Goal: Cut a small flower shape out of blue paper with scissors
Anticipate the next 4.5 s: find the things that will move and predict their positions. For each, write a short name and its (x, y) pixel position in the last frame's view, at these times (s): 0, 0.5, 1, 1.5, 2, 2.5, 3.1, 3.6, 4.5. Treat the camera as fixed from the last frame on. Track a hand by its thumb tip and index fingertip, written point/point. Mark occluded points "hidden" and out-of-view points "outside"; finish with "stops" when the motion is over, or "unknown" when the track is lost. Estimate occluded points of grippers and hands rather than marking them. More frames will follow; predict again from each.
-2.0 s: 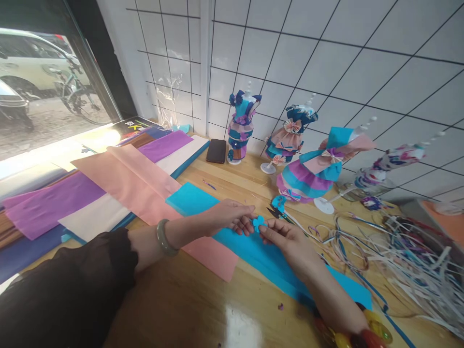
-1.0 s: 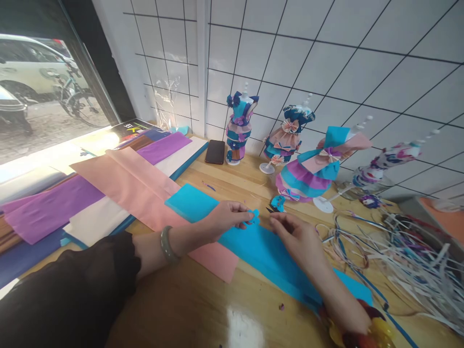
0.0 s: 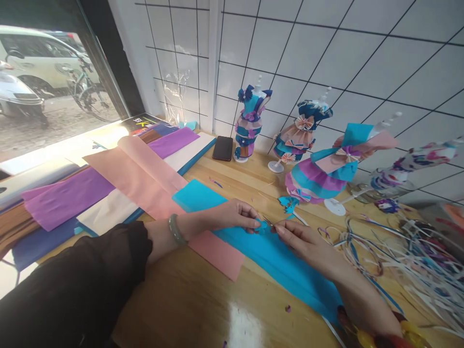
black and yellow snip scissors: (276, 227) (265, 228) (264, 227) (264, 227) (284, 214) stops
left hand: (264, 225)/(260, 227) (263, 233)/(261, 232) (263, 233)/(264, 233) (263, 234)/(265, 233) (266, 225)/(261, 225) (273, 227)/(262, 229) (270, 216)/(264, 228) (270, 223)/(262, 227) (267, 228)/(265, 229)
right hand: (274, 229)/(277, 243) (269, 234)/(277, 247) (269, 233)/(274, 246) (269, 233)/(275, 247) (286, 219)/(285, 222) (272, 220)/(272, 235) (271, 223)/(275, 236) (272, 218)/(275, 236) (264, 226)/(273, 240)

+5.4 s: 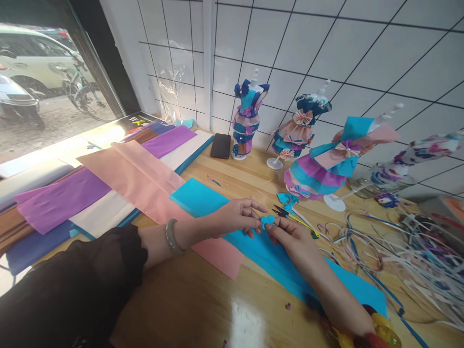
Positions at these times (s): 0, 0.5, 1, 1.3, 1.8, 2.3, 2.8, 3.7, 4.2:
left hand: (264, 226)/(268, 214) (265, 228)/(267, 215) (265, 226)/(265, 213) (265, 223)/(265, 212) (267, 224)/(266, 212) (267, 222)/(264, 209) (266, 214)/(263, 208) stops

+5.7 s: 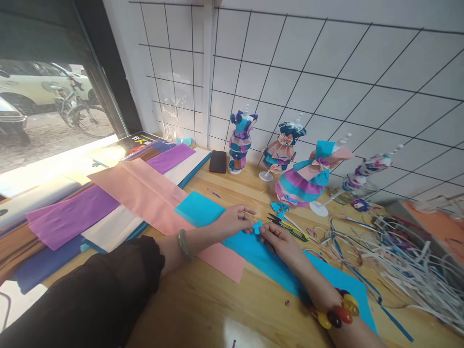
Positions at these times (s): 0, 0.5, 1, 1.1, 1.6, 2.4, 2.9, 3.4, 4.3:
small blue paper flower: (257, 228) (260, 221) (258, 223) (258, 221) (259, 221) (261, 226) (259, 225) (257, 223) (275, 226)
left hand: (257, 224)/(255, 216) (262, 217)/(256, 230) (259, 221)/(257, 228) (258, 220)/(257, 227) (261, 220)/(259, 228) (257, 228)/(250, 239) (256, 225)/(255, 235) (255, 220)/(255, 228) (234, 224)/(232, 220)
right hand: (258, 226)/(263, 240) (265, 230)/(260, 230) (261, 231)/(262, 225) (262, 231)/(261, 223) (263, 231)/(260, 227) (261, 229)/(259, 233) (263, 228)/(258, 229) (262, 227)/(262, 229) (277, 226)/(276, 226)

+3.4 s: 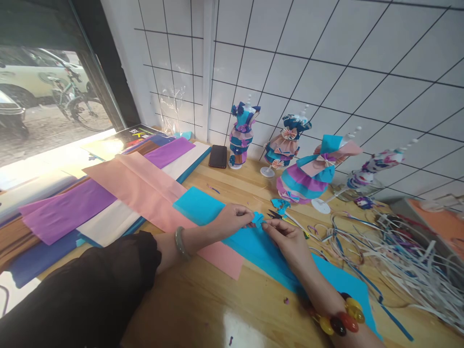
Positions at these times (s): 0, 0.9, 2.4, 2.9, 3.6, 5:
small blue paper flower: (257, 220) (276, 223) (260, 223) (260, 229) hidden hidden
left hand: (255, 217)/(255, 225) (234, 220)/(232, 217) (265, 224)/(256, 226) (267, 231)/(256, 231) (266, 246)/(265, 250) (277, 255)/(275, 247)
right hand: (262, 224)/(262, 226) (278, 223)/(277, 224) (259, 223)/(261, 233) (295, 246)/(293, 253) (352, 283)/(338, 279) (387, 249)/(381, 242)

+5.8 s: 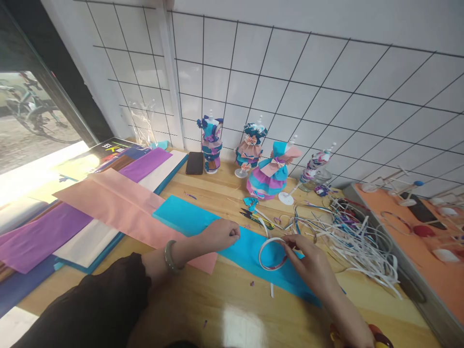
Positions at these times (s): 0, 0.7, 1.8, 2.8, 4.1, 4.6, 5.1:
black and yellow snip scissors: (255, 218) (255, 218) (255, 218) (255, 218) (291, 244) (269, 256) (265, 255)
thin white tape roll: (273, 254) (270, 260) (279, 259) (274, 266) (269, 264) stops
left hand: (236, 239)/(238, 242) (234, 227)/(227, 236) (250, 246)/(254, 250) (256, 263)/(266, 259) (255, 241)/(255, 256) (256, 243)/(254, 260) (257, 246)/(254, 263)
right hand: (285, 244)/(282, 243) (282, 249)/(277, 247) (290, 252)/(283, 247) (276, 251)/(272, 251) (298, 246)/(290, 241) (272, 263)/(264, 253) (270, 259)/(261, 256)

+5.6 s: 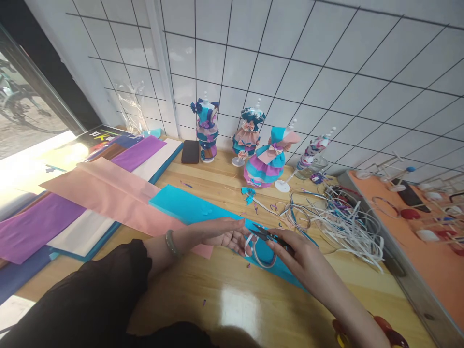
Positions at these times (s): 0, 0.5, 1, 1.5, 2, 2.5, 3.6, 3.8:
black and yellow snip scissors: (268, 236) (280, 224) (302, 243) (302, 243) (302, 243) hidden hidden hidden
left hand: (244, 220)/(254, 243) (233, 217)/(253, 239) (234, 235)/(251, 254) (240, 225)/(253, 235) (247, 244)/(253, 244) (249, 245)/(257, 241) (257, 228)/(247, 224) (260, 199)/(251, 202)
right hand: (270, 242)/(264, 235) (280, 230)/(279, 221) (241, 235)/(238, 229) (245, 225)/(239, 227) (247, 236)/(249, 244) (257, 235)/(260, 245) (267, 210)/(270, 224) (279, 192)/(278, 201)

